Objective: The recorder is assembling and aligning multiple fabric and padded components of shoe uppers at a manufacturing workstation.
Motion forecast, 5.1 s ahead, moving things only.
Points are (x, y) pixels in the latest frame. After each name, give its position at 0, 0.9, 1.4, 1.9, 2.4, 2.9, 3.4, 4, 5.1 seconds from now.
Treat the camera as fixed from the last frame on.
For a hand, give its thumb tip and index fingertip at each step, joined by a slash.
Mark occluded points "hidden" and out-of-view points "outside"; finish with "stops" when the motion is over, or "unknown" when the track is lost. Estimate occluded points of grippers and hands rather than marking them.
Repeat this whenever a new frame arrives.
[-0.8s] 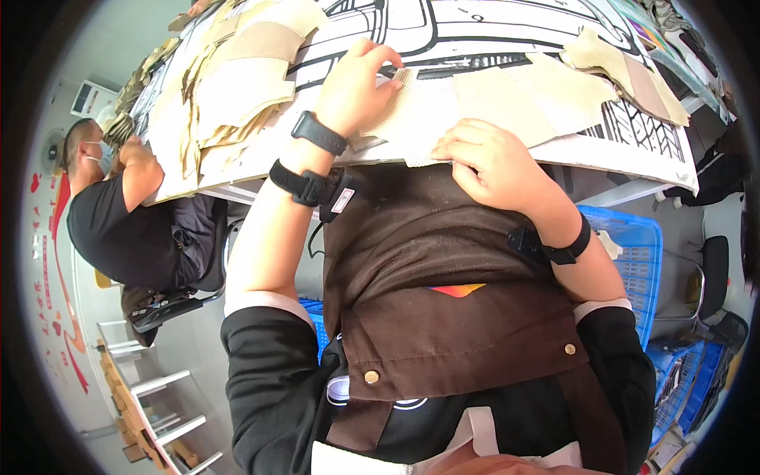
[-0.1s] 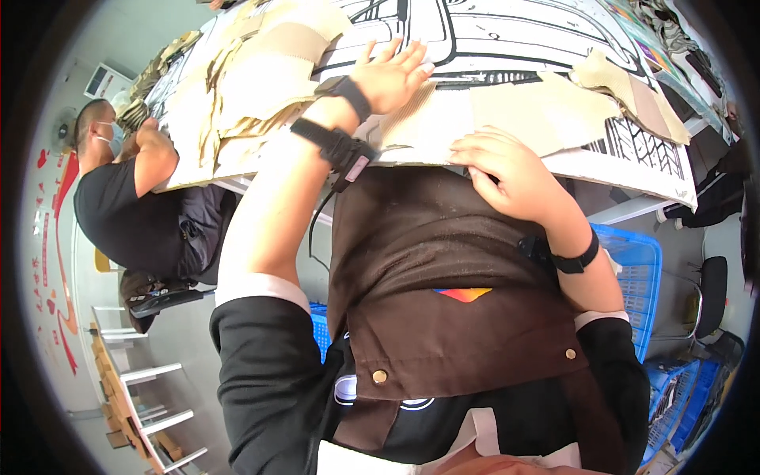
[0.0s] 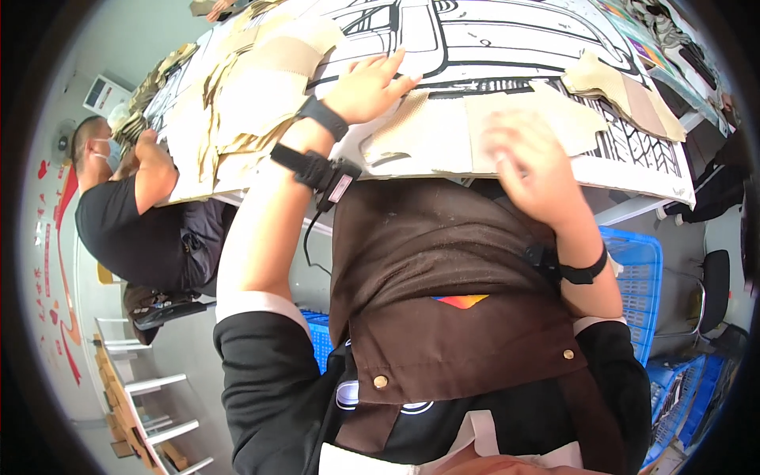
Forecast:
beige mesh shoe upper with black padding: (484, 125) (507, 141) (470, 142) (495, 150) (664, 90) (650, 90) (640, 102) (634, 91) (634, 91)
left hand: (412, 91)/(400, 64) (417, 152)/(410, 121) (332, 136)/(312, 115) (373, 124)/(359, 86) (589, 56)/(580, 12) (600, 47)/(592, 38) (574, 57)/(575, 61) (552, 46)/(551, 49) (326, 22)/(369, 5)
right hand: (505, 147)/(492, 134) (587, 139)/(603, 102) (570, 164)/(588, 138) (589, 159)/(594, 131) (694, 75)/(691, 53) (693, 103)/(697, 101) (676, 111)/(683, 109) (680, 95)/(689, 86) (442, 20)/(434, 28)

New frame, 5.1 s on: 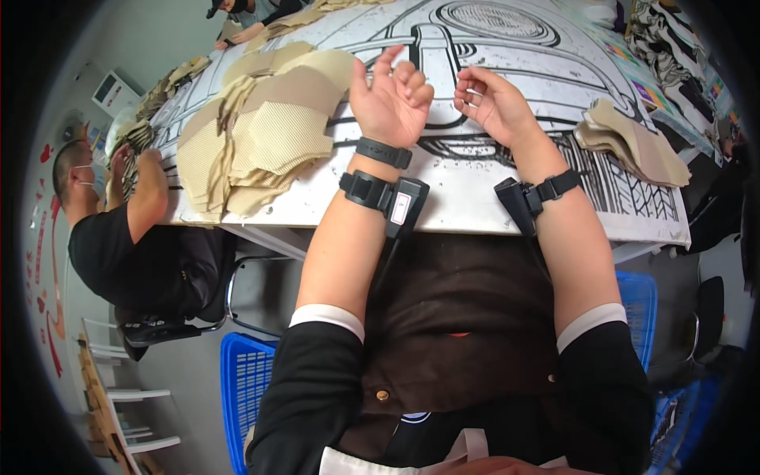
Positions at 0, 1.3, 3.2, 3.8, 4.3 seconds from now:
right hand: (471, 69)/(461, 77) (433, 103)/(431, 105) (433, 103)/(429, 82) (433, 102)/(429, 86) (472, 66)/(440, 80)

